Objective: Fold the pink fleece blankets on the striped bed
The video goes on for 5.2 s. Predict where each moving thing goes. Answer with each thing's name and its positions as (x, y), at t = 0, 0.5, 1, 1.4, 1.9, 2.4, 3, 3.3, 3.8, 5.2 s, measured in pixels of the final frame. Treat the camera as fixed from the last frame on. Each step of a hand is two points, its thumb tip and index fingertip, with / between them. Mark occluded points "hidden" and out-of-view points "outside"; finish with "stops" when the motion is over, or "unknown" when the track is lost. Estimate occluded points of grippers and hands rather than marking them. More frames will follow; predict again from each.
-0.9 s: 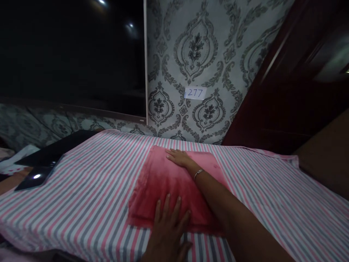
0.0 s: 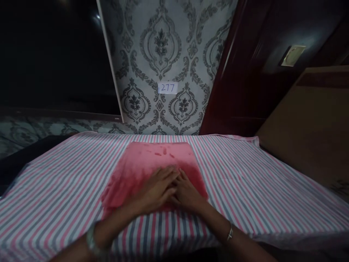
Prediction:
left hand: (172, 186)/(179, 171) (182, 156)/(184, 148) (182, 151)/(182, 144) (192, 160)/(192, 151) (188, 147)/(188, 144) (179, 147)/(178, 142) (160, 160)/(164, 152) (160, 161)/(164, 152) (137, 200)/(139, 182) (128, 209)/(135, 197)
right hand: (163, 200)/(159, 182) (163, 201)/(158, 181) (163, 199)/(159, 179) (175, 208)/(171, 183) (174, 212)/(171, 184) (177, 208)/(172, 184) (152, 205)/(146, 186) (154, 203)/(146, 187) (158, 203)/(150, 191) (124, 149)/(125, 145)

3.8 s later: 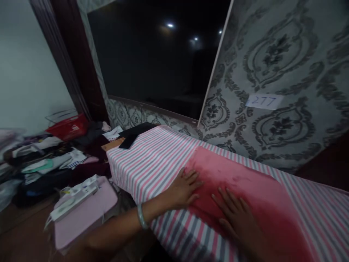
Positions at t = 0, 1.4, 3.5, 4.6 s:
pink fleece blanket: (243, 195) (243, 195) (226, 183) (229, 185)
left hand: (199, 195)/(203, 181) (190, 198)/(198, 192) unknown
right hand: (216, 213)/(210, 195) (191, 144)/(191, 142) (299, 256)/(301, 248) outside/(290, 236)

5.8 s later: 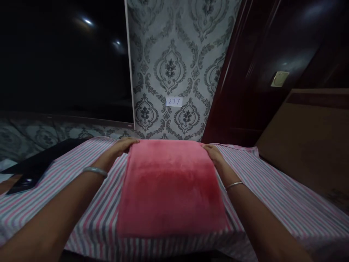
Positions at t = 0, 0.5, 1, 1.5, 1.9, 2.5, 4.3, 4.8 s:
left hand: (142, 140)/(137, 142) (145, 150)/(144, 154) (143, 150)/(142, 156) (144, 162)/(138, 158) (141, 166)/(139, 161) (138, 188)/(133, 177) unknown

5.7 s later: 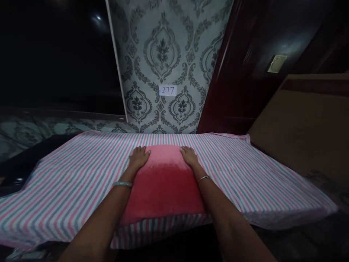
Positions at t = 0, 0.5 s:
left hand: (148, 150)/(145, 146) (135, 161)/(128, 157)

